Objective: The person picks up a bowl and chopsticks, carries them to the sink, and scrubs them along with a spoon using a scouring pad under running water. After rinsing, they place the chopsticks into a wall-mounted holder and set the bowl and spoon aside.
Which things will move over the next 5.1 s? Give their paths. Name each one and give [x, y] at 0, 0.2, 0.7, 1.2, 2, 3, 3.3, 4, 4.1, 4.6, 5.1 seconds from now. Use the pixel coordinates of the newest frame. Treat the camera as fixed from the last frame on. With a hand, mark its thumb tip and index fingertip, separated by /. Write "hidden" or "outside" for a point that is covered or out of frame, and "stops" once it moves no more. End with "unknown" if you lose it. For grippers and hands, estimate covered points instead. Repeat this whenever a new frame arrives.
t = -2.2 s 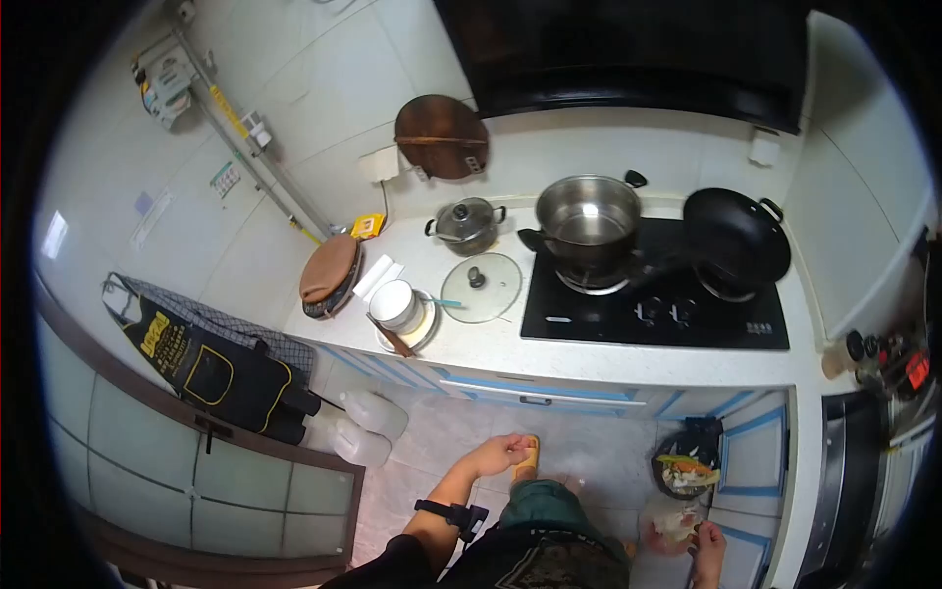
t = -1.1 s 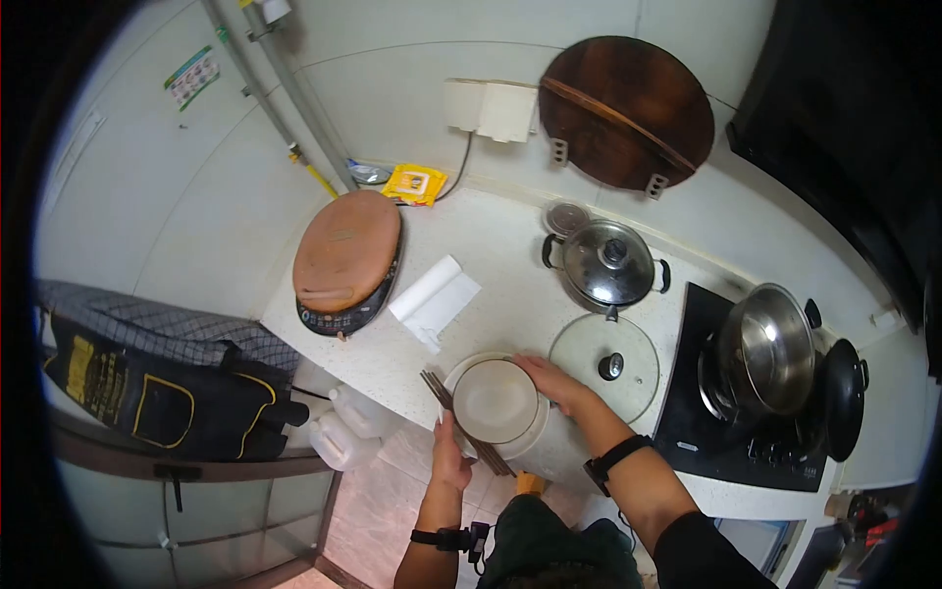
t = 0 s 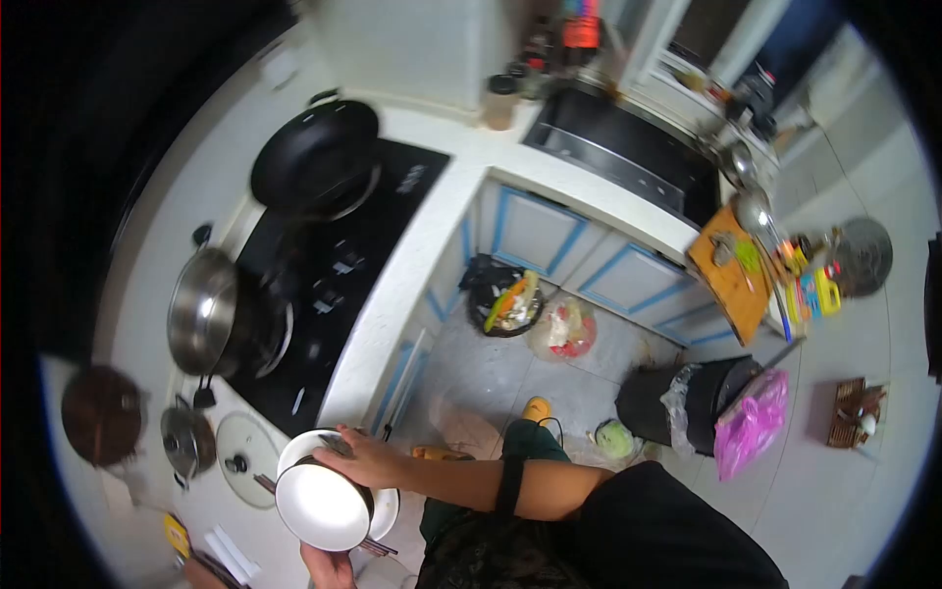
white ceramic bowl: [322, 507] [453, 427] [647, 230] [714, 126] [685, 142] [649, 194] [666, 182] stops
wide white dish: [381, 511] [484, 453] [652, 285] [713, 161] [683, 169] [665, 197] [660, 205] stops
brown chopsticks: [372, 546] [471, 486] [631, 274] [704, 129] [674, 142] [638, 188] [654, 177] stops
gray scouring pad: [723, 247] [723, 247] [723, 247] [723, 247] [723, 247] [723, 247] [723, 247] [723, 247] [722, 241] [690, 188] [687, 124]
left hand: [298, 521]/[312, 505] [383, 443]/[398, 431] [564, 233]/[565, 243] [655, 130]/[660, 145] [668, 126]/[660, 145] [648, 172]/[641, 185] [650, 160]/[635, 162] [672, 157]/[671, 164] [668, 169]/[667, 175] [716, 171]/[706, 170] [709, 115]/[706, 115]
right hand: [318, 453]/[343, 427] [453, 372]/[466, 359] [650, 218]/[630, 234] [720, 132]/[698, 143] [684, 155]/[675, 162] [656, 200]/[650, 211] [678, 191]/[674, 199] [746, 220]/[750, 224] [729, 240]/[739, 233] [707, 185]/[700, 189] [744, 202]/[739, 201]

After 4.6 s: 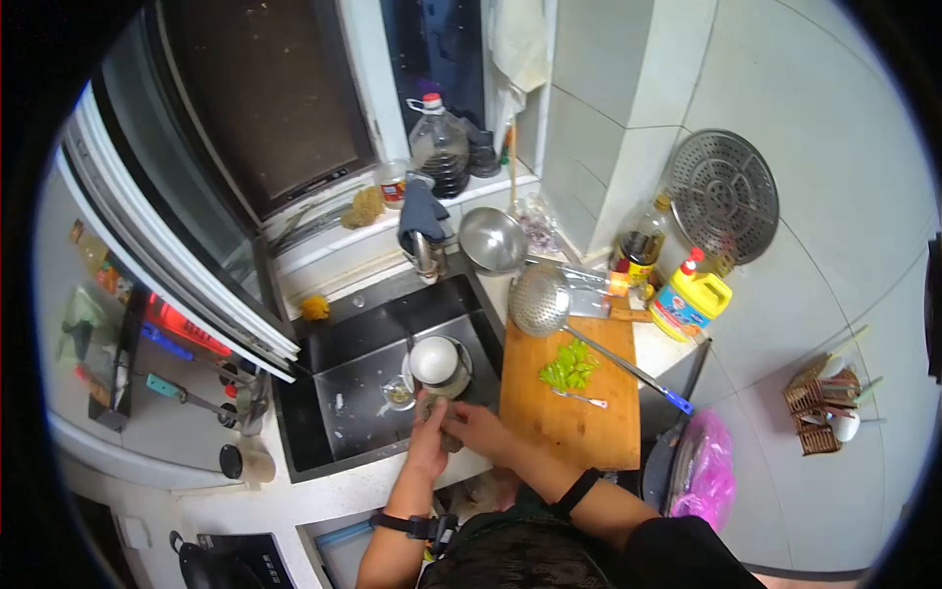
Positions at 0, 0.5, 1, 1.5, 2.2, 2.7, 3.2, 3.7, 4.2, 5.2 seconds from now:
gray scouring pad: [439, 417] [369, 359] [391, 398] [509, 349] [676, 267] [665, 271] [668, 276] [666, 280] [666, 281] [676, 281]
left hand: [438, 404]/[433, 392] [371, 337]/[373, 326] [373, 380]/[389, 383] [518, 315]/[527, 311] [471, 348]/[480, 347] [450, 356]/[465, 354] [455, 365]/[468, 365] [441, 379]/[456, 376] [436, 384]/[446, 376] [427, 390]/[446, 383]
right hand: [445, 424]/[447, 415] [500, 405]/[499, 391] [618, 321]/[618, 313] [518, 312]/[513, 316] [697, 260]/[711, 263] [700, 245]/[701, 252] [695, 251]/[688, 252] [692, 254]/[688, 255] [689, 255]/[691, 253] [693, 253]/[694, 250]

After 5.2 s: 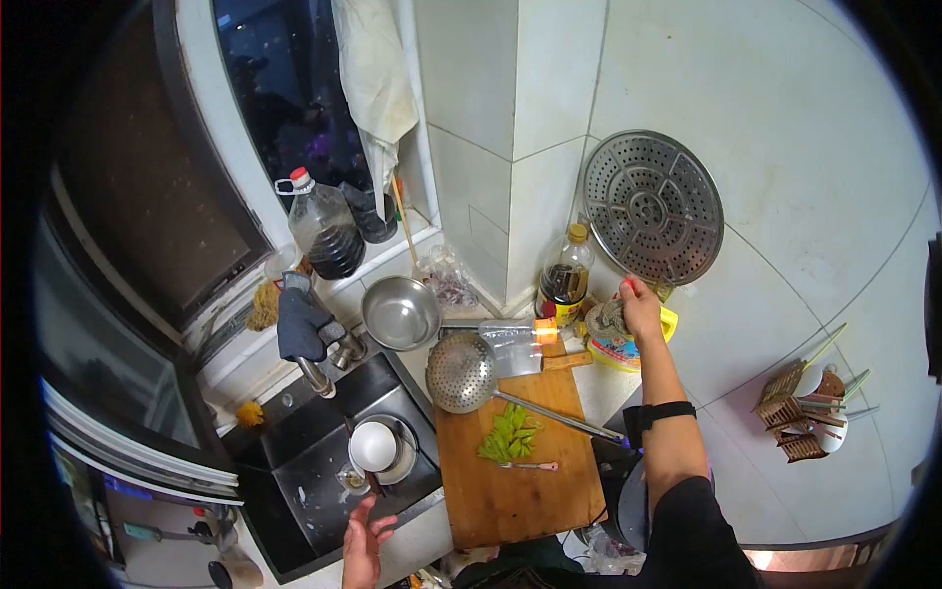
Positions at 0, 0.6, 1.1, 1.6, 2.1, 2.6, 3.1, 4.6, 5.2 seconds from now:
gray scouring pad: [611, 317] [609, 322] [614, 318] [612, 321] [613, 323] [615, 329] [545, 409] [315, 540] [398, 476]
left hand: [349, 519]/[371, 500] [347, 522]/[369, 500] [333, 530]/[355, 507] [325, 540]/[343, 515] [315, 548]/[334, 522] [307, 557]/[325, 532] [337, 535]/[347, 523] [287, 539]/[317, 516] [312, 396]/[305, 379]
right hand: [623, 284]/[625, 277] [620, 288]/[623, 281] [625, 283]/[628, 276] [622, 285]/[619, 284] [624, 287]/[621, 284] [621, 293]/[645, 276] [555, 371]/[551, 371] [310, 547]/[309, 522] [393, 457]/[394, 462]

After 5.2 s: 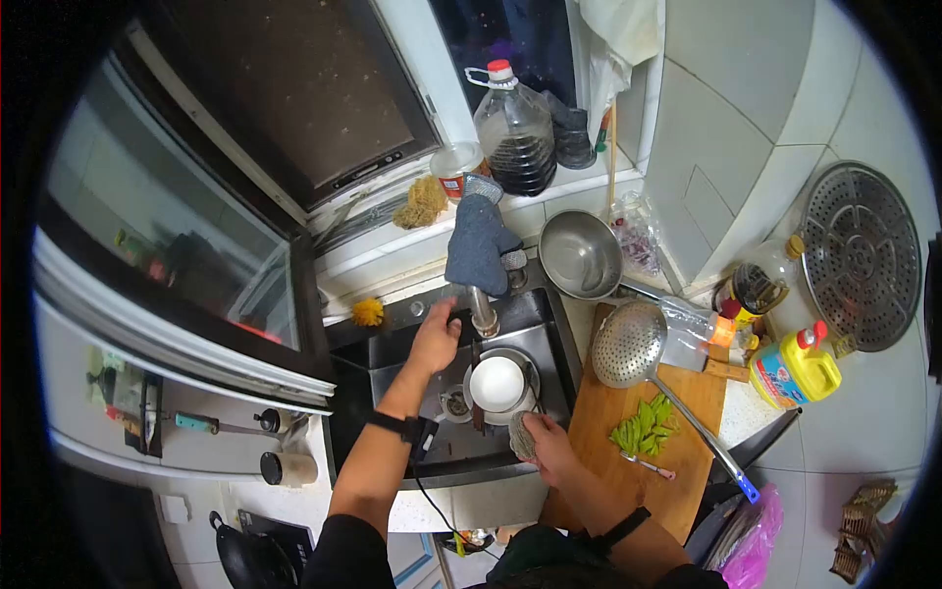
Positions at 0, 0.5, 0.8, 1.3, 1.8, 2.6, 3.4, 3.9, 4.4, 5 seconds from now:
white ceramic bowl: [496, 383] [496, 383] [496, 383] [496, 383] [497, 386] [492, 390] [478, 392] [484, 380] [480, 399] [484, 408]
gray scouring pad: [523, 436] [531, 444] [537, 436] [539, 435] [544, 442] [498, 388] [499, 383] [496, 395] [492, 408] [474, 419]
left hand: [457, 321]/[453, 299] [481, 281]/[479, 258] [482, 279]/[479, 257] [471, 301]/[463, 282] [483, 396]/[474, 402] [488, 408]/[489, 403] [458, 388]/[467, 390] [467, 388]/[474, 382] [461, 395]/[476, 393] [461, 401]/[479, 399]
right hand: [526, 416]/[522, 418] [534, 427]/[528, 429] [539, 420]/[533, 422] [540, 417]/[533, 420] [547, 424]/[540, 427] [500, 393]/[500, 375] [498, 417]/[480, 400] [478, 419]/[475, 407] [497, 432]/[484, 414] [502, 452]/[478, 423]

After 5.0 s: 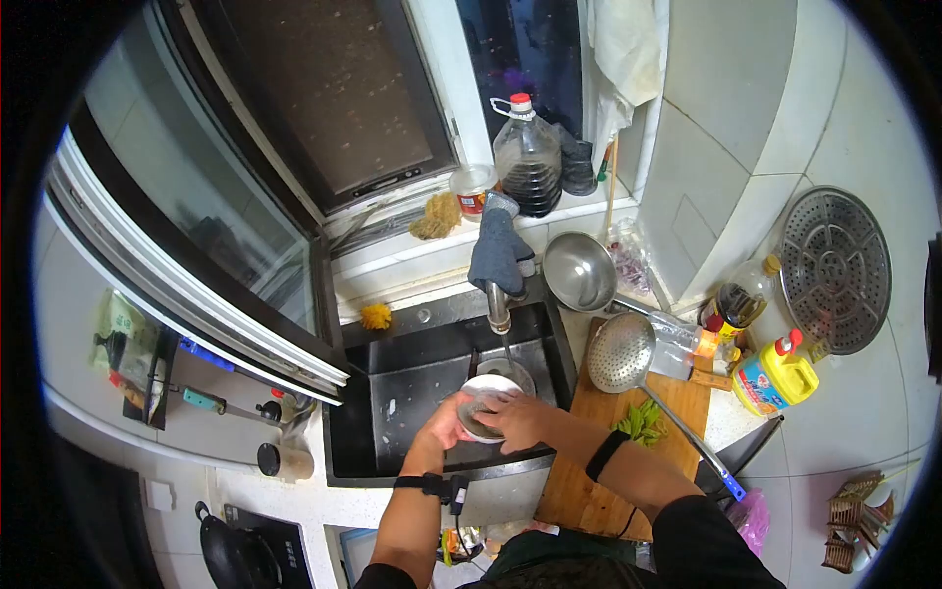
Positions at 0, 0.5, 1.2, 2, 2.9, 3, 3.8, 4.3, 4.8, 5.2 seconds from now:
white ceramic bowl: [489, 403] [494, 381] [496, 386] [508, 386] [498, 365] [509, 369] [500, 375] [500, 375] [492, 375] [499, 381]
gray scouring pad: [478, 414] [496, 395] hidden hidden [504, 357] [493, 352] hidden hidden [489, 390] [509, 383]
left hand: [467, 397]/[482, 398] [474, 381]/[490, 379] [458, 384]/[484, 379] [506, 394]/[505, 379] [488, 368]/[491, 361] [486, 374]/[495, 365] [460, 385]/[481, 371] [472, 367]/[502, 376] [467, 380]/[483, 380] [473, 383]/[489, 383]
right hand: [504, 445]/[483, 418] [502, 424]/[494, 399] [515, 354]/[505, 363] [506, 362]/[509, 356] [496, 382]/[500, 375] [487, 376]/[490, 369] [532, 354]/[522, 358] [497, 393]/[499, 383] [488, 419]/[488, 407] [496, 431]/[498, 405]

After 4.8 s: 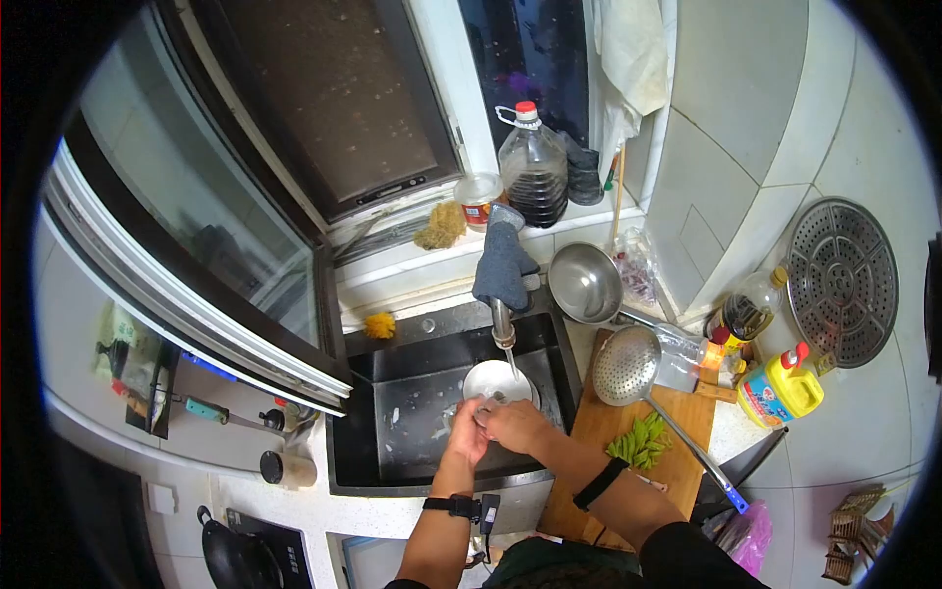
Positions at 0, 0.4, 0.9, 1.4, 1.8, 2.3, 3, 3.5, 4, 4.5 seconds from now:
white ceramic bowl: [496, 389] [503, 395] [500, 387] [510, 387] [510, 380] [458, 398] [355, 499] [340, 510] stops
gray scouring pad: [493, 403] [514, 396] [510, 395] [580, 403] [574, 415] [553, 429] [507, 471] [523, 457] [540, 437] [542, 441]
left hand: [471, 393]/[487, 392] [477, 396]/[493, 395] [474, 390]/[493, 386] [506, 404]/[509, 392] [507, 402]/[508, 389] [447, 422]/[434, 386] [344, 513]/[349, 508] [336, 525]/[338, 522] [429, 446]/[424, 440] [480, 414]/[465, 413]
right hand: [491, 433]/[492, 421] [499, 444]/[502, 418] [509, 427]/[508, 414] [566, 409]/[573, 404] [563, 422]/[571, 415] [543, 435]/[550, 427] [499, 472]/[504, 461] [511, 458]/[516, 449] [535, 435]/[540, 430] [535, 444]/[537, 440]

